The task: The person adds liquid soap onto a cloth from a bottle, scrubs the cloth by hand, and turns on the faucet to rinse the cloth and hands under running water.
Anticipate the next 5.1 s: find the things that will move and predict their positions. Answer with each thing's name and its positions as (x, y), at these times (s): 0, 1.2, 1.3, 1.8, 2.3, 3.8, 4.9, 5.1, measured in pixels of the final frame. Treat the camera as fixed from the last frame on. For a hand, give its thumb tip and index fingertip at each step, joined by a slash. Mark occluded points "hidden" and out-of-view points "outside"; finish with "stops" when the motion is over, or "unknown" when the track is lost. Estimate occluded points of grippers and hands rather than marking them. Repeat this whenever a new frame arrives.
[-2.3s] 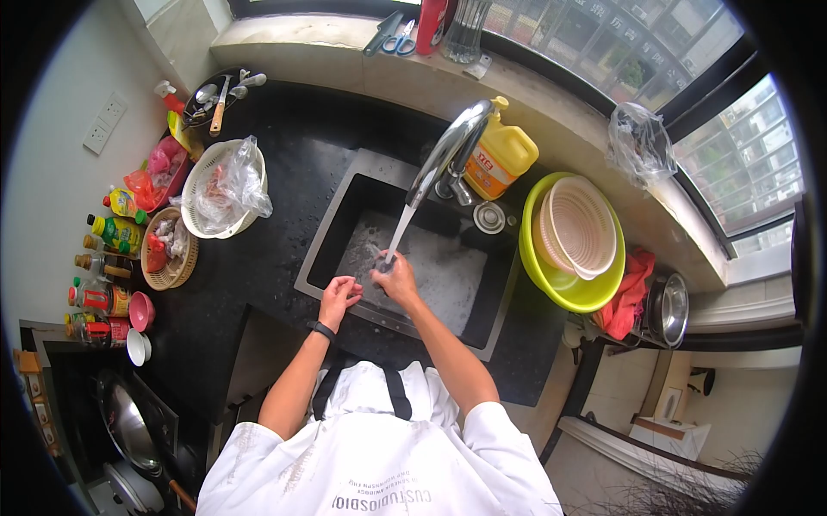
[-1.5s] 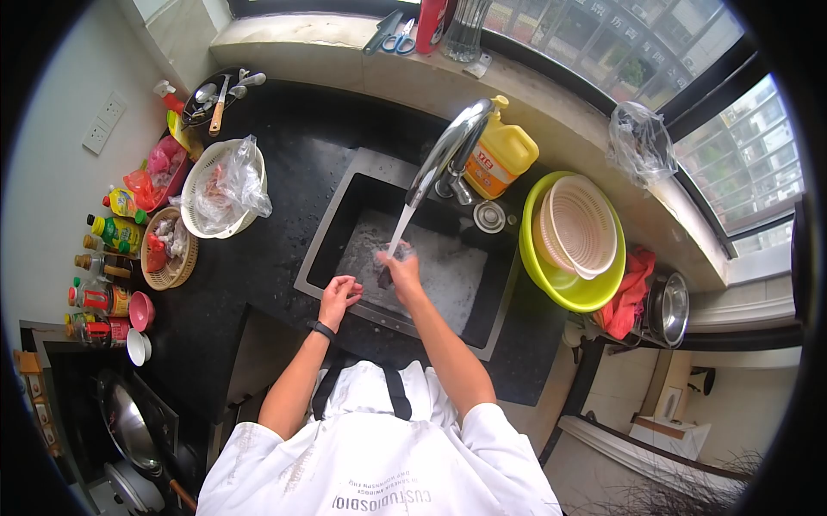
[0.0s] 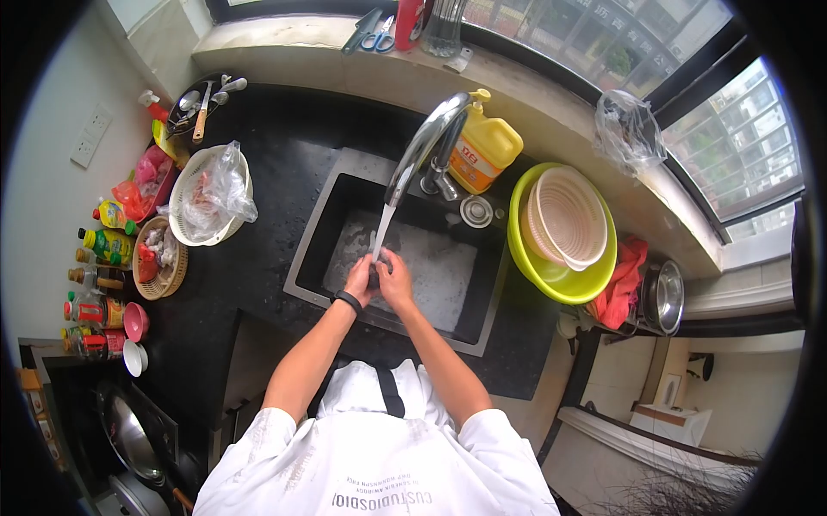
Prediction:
dark wadded cloth: (376, 272) (469, 205) (469, 201) (446, 226) (364, 268) (373, 273) (383, 262) (379, 269)
left hand: (371, 253)/(378, 255) (336, 269)/(346, 271) (336, 270)/(343, 271) (337, 271)/(344, 271) (336, 272)/(343, 271) (338, 272)/(345, 271) (376, 251)/(377, 255) (368, 248)/(376, 252)
right hand: (378, 265)/(383, 250) (470, 186)/(473, 186) (469, 185)/(471, 186) (450, 205)/(451, 209) (358, 257)/(367, 244) (363, 260)/(369, 253) (381, 258)/(389, 247) (380, 259)/(390, 248)

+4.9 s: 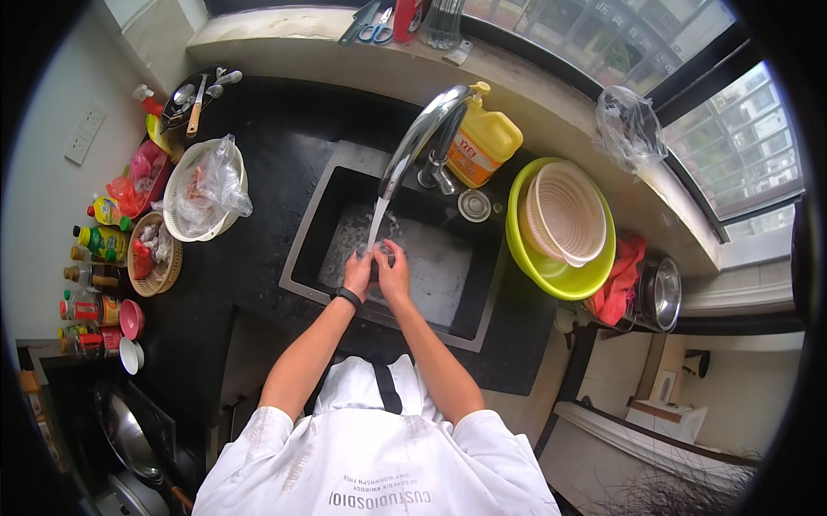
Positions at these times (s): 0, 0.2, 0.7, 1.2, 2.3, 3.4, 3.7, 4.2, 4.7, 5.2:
dark wadded cloth: (380, 257) (376, 264) (378, 261) (375, 249) (362, 270) (364, 278) (375, 263) (372, 253) (366, 270) (368, 242)
left hand: (372, 245)/(374, 249) (365, 243)/(372, 246) (339, 247)/(347, 248) (346, 259)/(352, 258) (354, 252)/(363, 257) (355, 261)/(366, 264) (365, 241)/(375, 245) (364, 229)/(375, 230) (356, 251)/(363, 249) (354, 222)/(364, 226)
right hand: (377, 253)/(386, 241) (376, 254)/(387, 242) (371, 250)/(379, 240) (364, 247)/(374, 239) (436, 214)/(446, 220) (387, 245)/(390, 237) (460, 187)/(461, 199) (465, 187)/(459, 205) (466, 203)/(449, 218) (445, 173)/(453, 192)

